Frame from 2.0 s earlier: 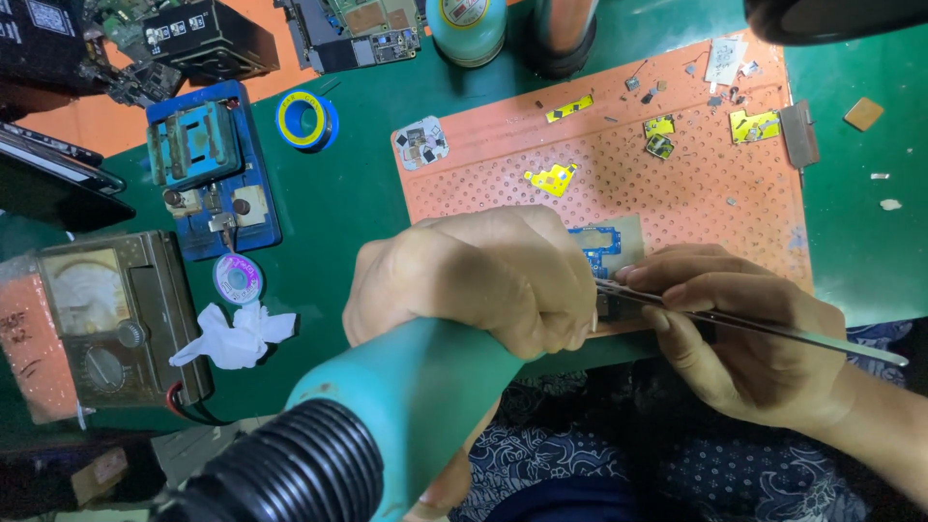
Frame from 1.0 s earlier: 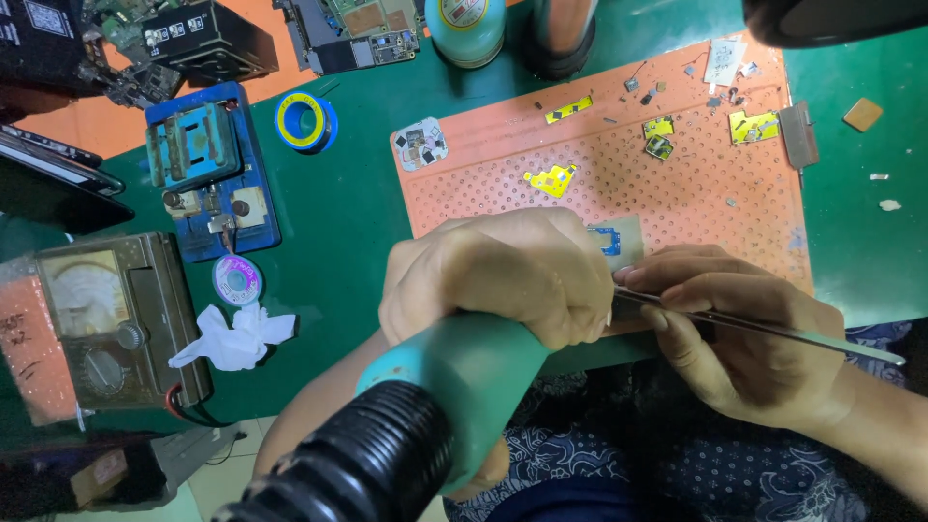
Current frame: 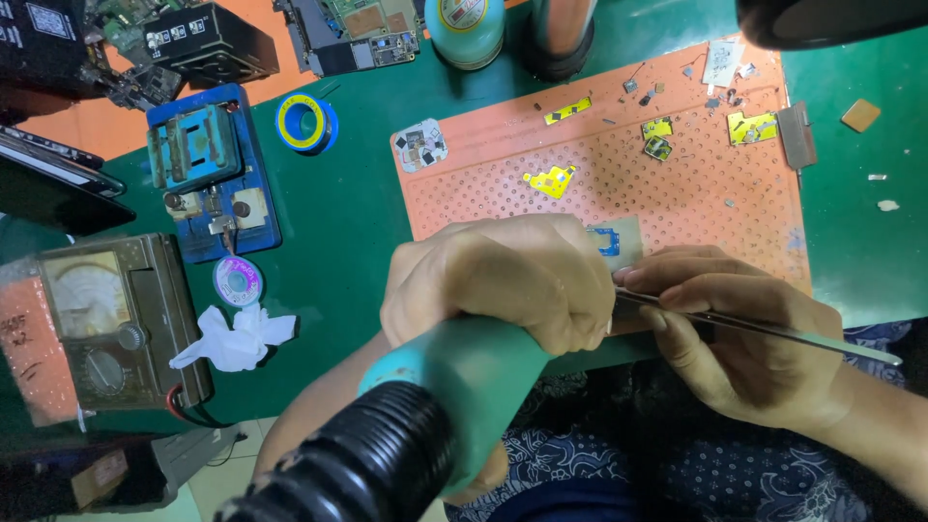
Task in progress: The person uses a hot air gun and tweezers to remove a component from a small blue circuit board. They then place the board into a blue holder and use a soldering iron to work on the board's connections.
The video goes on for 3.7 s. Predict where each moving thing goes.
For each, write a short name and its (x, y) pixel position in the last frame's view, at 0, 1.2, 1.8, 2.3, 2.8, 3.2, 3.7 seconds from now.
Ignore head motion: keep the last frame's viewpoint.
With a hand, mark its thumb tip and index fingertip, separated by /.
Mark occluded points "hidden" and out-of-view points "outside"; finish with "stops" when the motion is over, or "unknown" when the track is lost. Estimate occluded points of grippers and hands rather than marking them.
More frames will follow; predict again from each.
teal hot air gun: (458, 387) (427, 380) (449, 373) (443, 385) (437, 386) hidden hidden
metal tweezers: (751, 325) (749, 328) (752, 326) (752, 326) (755, 327) (817, 289) (799, 228)
left hand: (480, 490)/(557, 344) (441, 487)/(525, 347) (471, 488)/(550, 328) (475, 487)/(549, 334) (465, 490)/(549, 348) unknown
right hand: (659, 317)/(663, 314) (663, 321)/(667, 311) (661, 320)/(666, 310) (660, 318)/(666, 312) (662, 317)/(661, 317) (776, 283)/(773, 274) (695, 221)/(724, 207)

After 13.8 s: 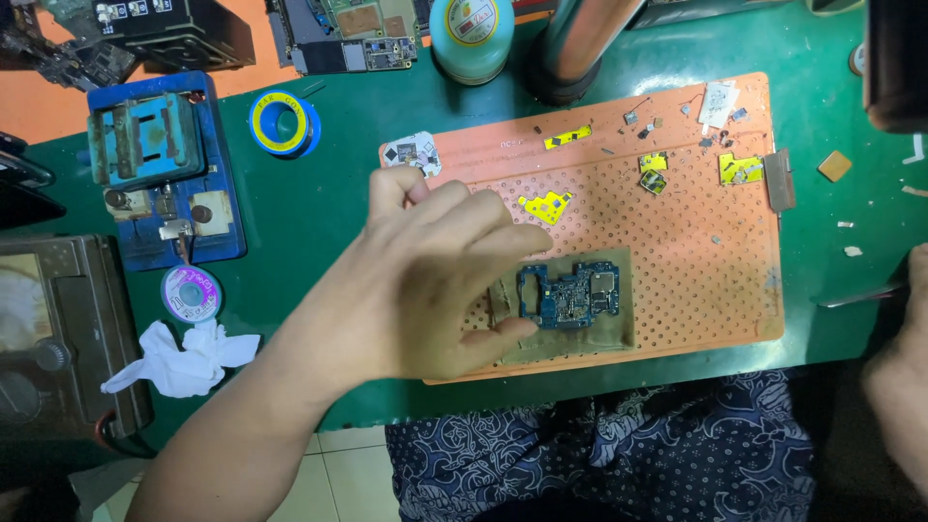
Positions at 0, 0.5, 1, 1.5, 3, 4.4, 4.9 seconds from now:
left hand: (525, 324)/(524, 263) (515, 327)/(526, 282) (443, 201)/(411, 215) (333, 154)/(304, 199) (345, 188)/(332, 224) (275, 132)/(268, 165) (351, 192)/(320, 237)

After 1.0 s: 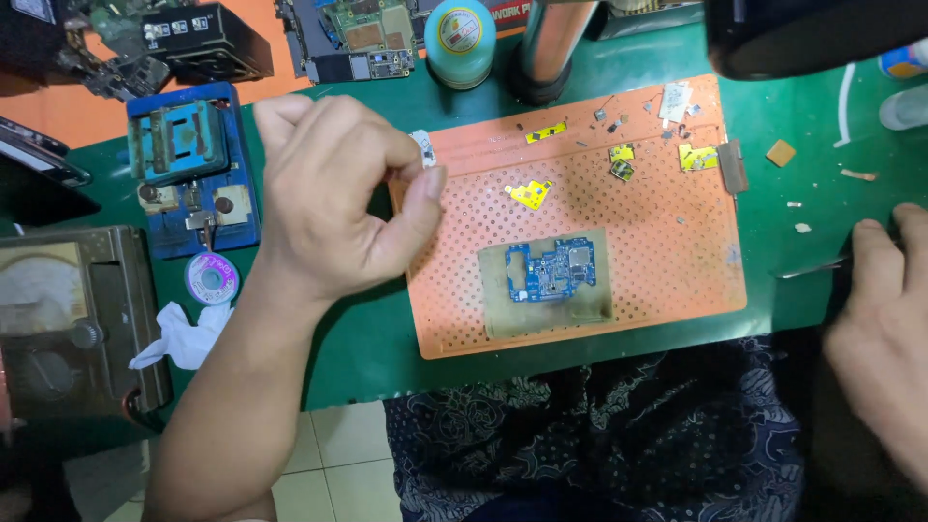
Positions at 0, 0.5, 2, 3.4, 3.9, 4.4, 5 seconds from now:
left hand: (433, 170)/(407, 184) (342, 132)/(318, 172) (353, 159)/(341, 192) (297, 115)/(288, 146) (357, 157)/(332, 198) (509, 306)/(511, 234) (507, 308)/(504, 242)
right hand: (871, 294)/(876, 229) (875, 296)/(875, 237) (882, 327)/(901, 247) (860, 335)/(865, 228) (850, 325)/(866, 229) (847, 315)/(838, 228) (835, 319)/(835, 229)

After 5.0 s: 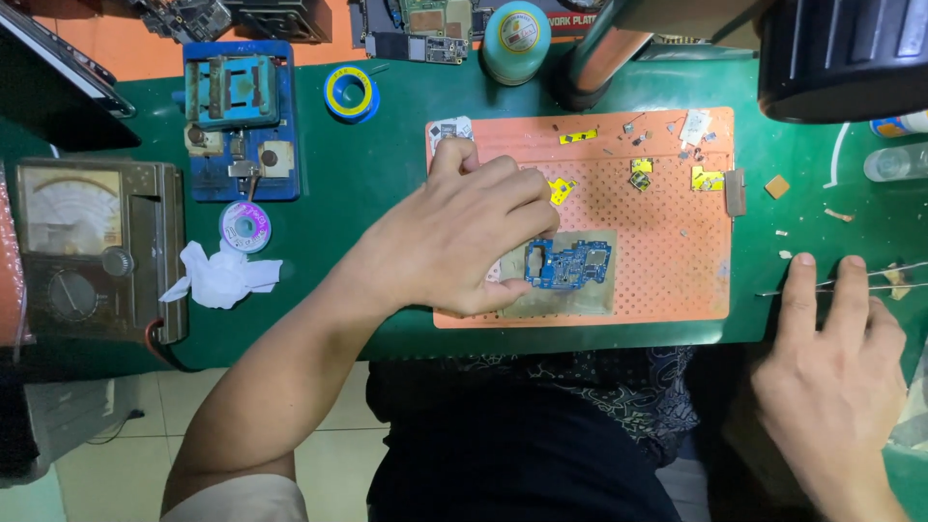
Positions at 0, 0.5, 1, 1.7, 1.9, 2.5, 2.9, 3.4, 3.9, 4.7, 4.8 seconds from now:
metal tweezers: (837, 284) (837, 284) (837, 284) (837, 284) (837, 284) (840, 288) (797, 365) (636, 303) (681, 322) (705, 331) (699, 333)
small blue circuit board: (567, 265) (565, 266) (565, 266) (565, 266) (565, 266) (565, 266) (565, 266) (570, 266) (579, 266) (385, 185) (386, 178)
left hand: (521, 292)/(530, 233) (524, 250)/(515, 216) (518, 183)/(522, 187) (529, 181)/(520, 191) (526, 181)/(521, 191) (529, 182)/(518, 191) (527, 196)/(511, 197) (536, 287)/(526, 236) (550, 304)/(531, 242) (348, 212)/(320, 140) (292, 164)/(258, 64)
right hand: (797, 339)/(809, 262) (795, 336)/(809, 262) (796, 335)/(809, 262) (794, 340)/(809, 261) (792, 339)/(810, 263) (863, 311)/(852, 273) (777, 340)/(809, 341) (616, 287)/(619, 277) (663, 296)/(662, 293) (687, 315)/(689, 307) (682, 319)/(682, 311)

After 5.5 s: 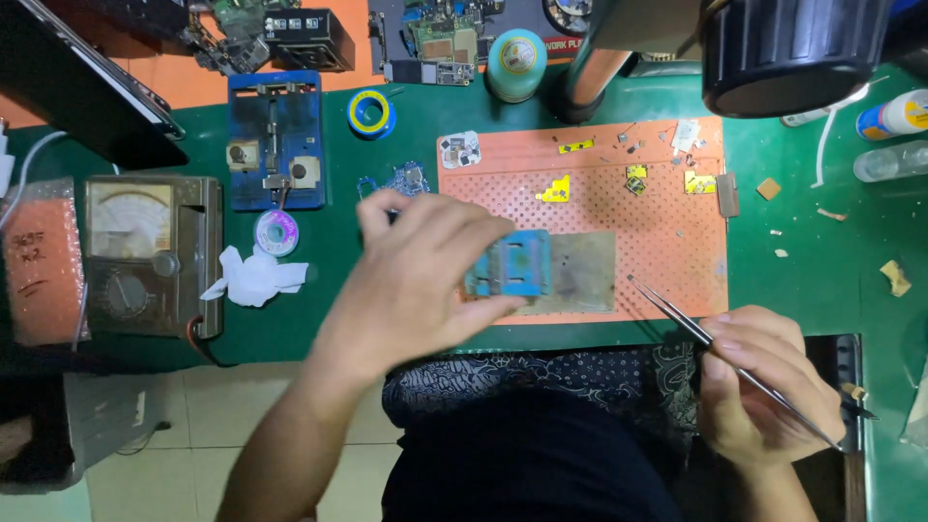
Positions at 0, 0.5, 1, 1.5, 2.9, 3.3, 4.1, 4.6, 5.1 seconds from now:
metal tweezers: (740, 368) (650, 339) (654, 342) (659, 346) (682, 368) (700, 362) (639, 372) stops
small light-blue clamp holder: (508, 265) (562, 269) (561, 268) (561, 268) (560, 280) stops
left hand: (521, 302)/(501, 228) (512, 280)/(511, 272) (515, 272)/(511, 272) (512, 279)/(510, 268) (500, 289)/(515, 280) (505, 292)/(516, 281) (512, 295)/(516, 280) stops
right hand: (713, 356)/(718, 346) (639, 343)/(644, 337) (635, 340)/(642, 335) (642, 342)/(645, 331) (680, 376)/(668, 352) (694, 387)/(678, 328) (622, 367)/(616, 341) stops

